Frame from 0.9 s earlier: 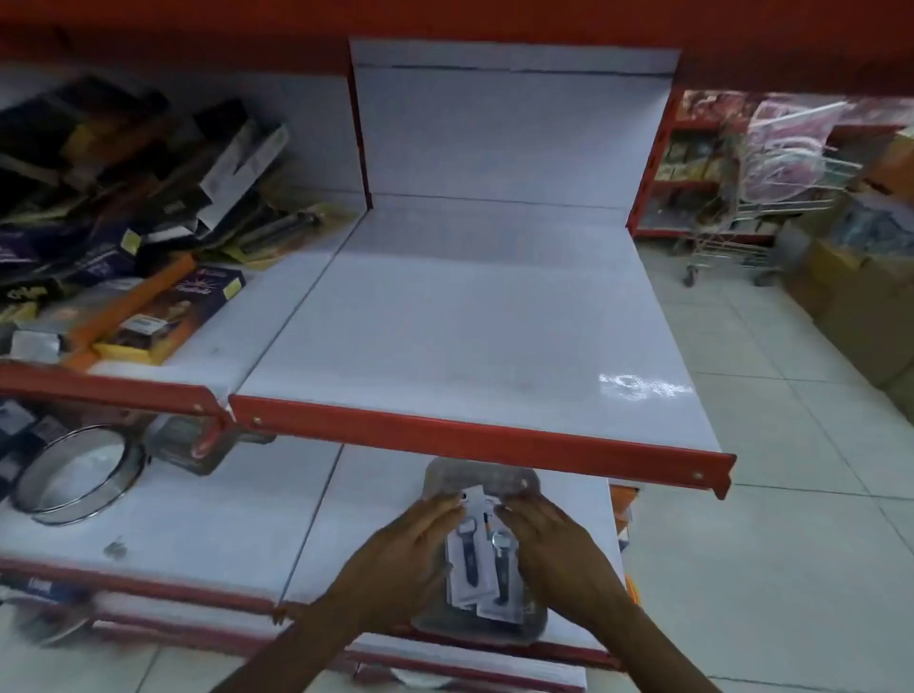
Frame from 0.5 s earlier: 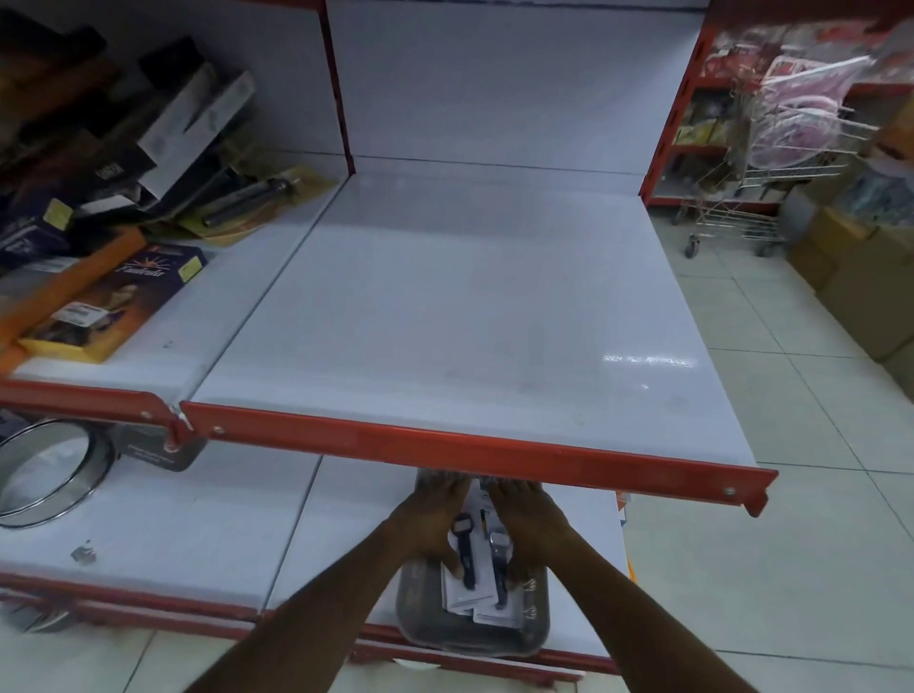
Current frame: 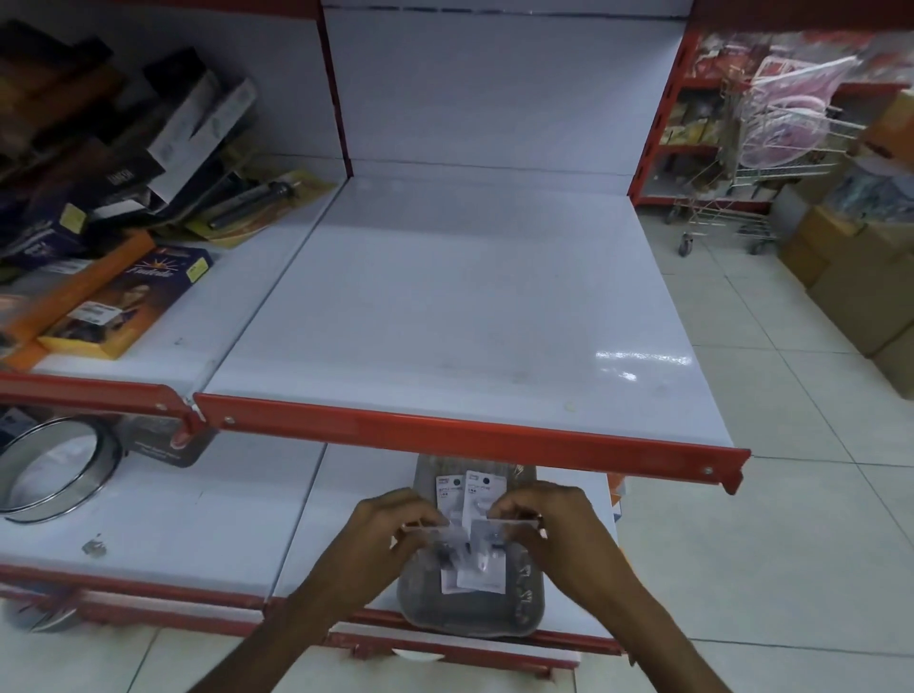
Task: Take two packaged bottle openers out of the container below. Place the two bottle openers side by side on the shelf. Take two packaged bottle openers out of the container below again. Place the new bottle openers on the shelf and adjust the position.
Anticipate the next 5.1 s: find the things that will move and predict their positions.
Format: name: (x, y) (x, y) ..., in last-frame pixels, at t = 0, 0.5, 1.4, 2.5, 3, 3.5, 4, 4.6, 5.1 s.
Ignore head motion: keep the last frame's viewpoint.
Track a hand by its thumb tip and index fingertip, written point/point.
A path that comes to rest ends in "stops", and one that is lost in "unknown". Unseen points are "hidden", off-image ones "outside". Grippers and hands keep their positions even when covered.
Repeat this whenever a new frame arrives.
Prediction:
packaged dark-handled bottle opener: (441, 542) (388, 338) (416, 360) stops
packaged dark-handled bottle opener: (497, 540) (537, 319) (490, 363) (486, 369) stops
packaged white-handled bottle opener: (450, 523) (450, 523) (450, 523) (450, 523) (457, 535) (460, 536) (463, 542) (446, 454) (555, 338)
packaged white-handled bottle opener: (483, 514) (483, 514) (483, 514) (483, 514) (484, 536) (502, 534) (509, 550) (588, 379) (638, 336)
left hand: (435, 535)/(446, 523) (382, 232)/(384, 200) (422, 393)/(439, 329) (443, 562)/(460, 506) (463, 551)/(466, 463) (460, 529)/(456, 473) (459, 534)/(459, 455) (433, 386)/(406, 345) (547, 291)/(526, 263)
right hand: (502, 530)/(491, 517) (566, 205)/(544, 182) (473, 378)/(483, 333) (504, 558)/(499, 495) (477, 563)/(481, 479) (511, 511)/(508, 491) (522, 519)/(503, 499) (643, 277)/(632, 232) (646, 271)/(626, 261)

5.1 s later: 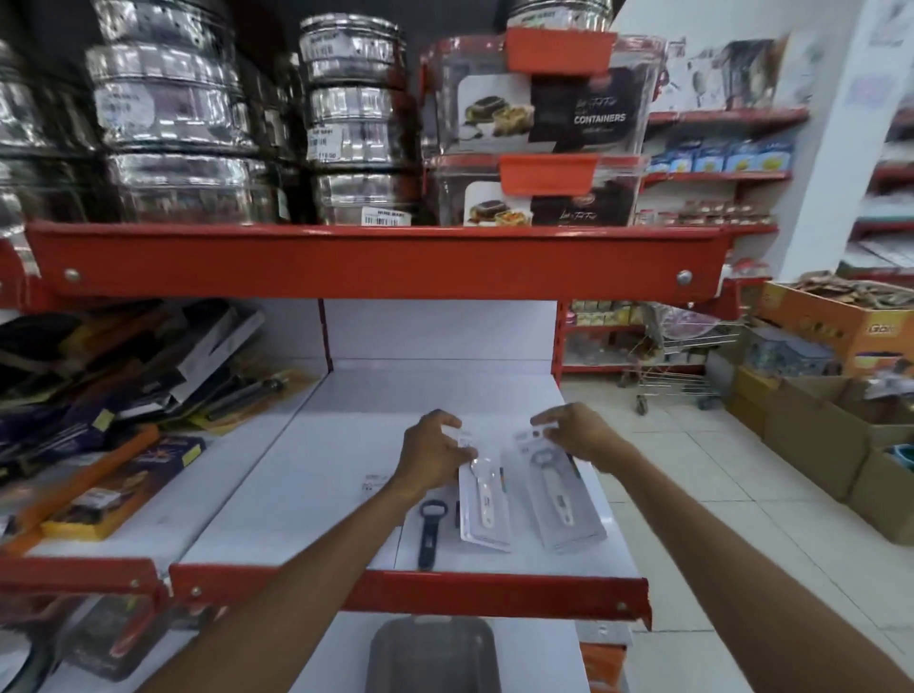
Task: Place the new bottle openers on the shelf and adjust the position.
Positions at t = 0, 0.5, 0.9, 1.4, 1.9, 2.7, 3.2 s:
packaged white-handled bottle opener: (484, 493) (487, 503) (491, 520) (489, 525) (488, 524) stops
packaged white-handled bottle opener: (556, 487) (553, 510) (548, 522) (548, 524) (552, 545) stops
left hand: (477, 454)/(460, 433) (488, 526)/(487, 468) (488, 542)/(494, 481) (483, 547)/(492, 478) (440, 558)/(449, 481) (440, 557)/(446, 483) (407, 531)/(403, 469)
right hand: (552, 434)/(539, 427) (545, 521)/(537, 476) (540, 534)/(537, 491) (534, 536)/(536, 490) (480, 540)/(495, 502) (484, 538)/(489, 495) (476, 530)/(488, 483)

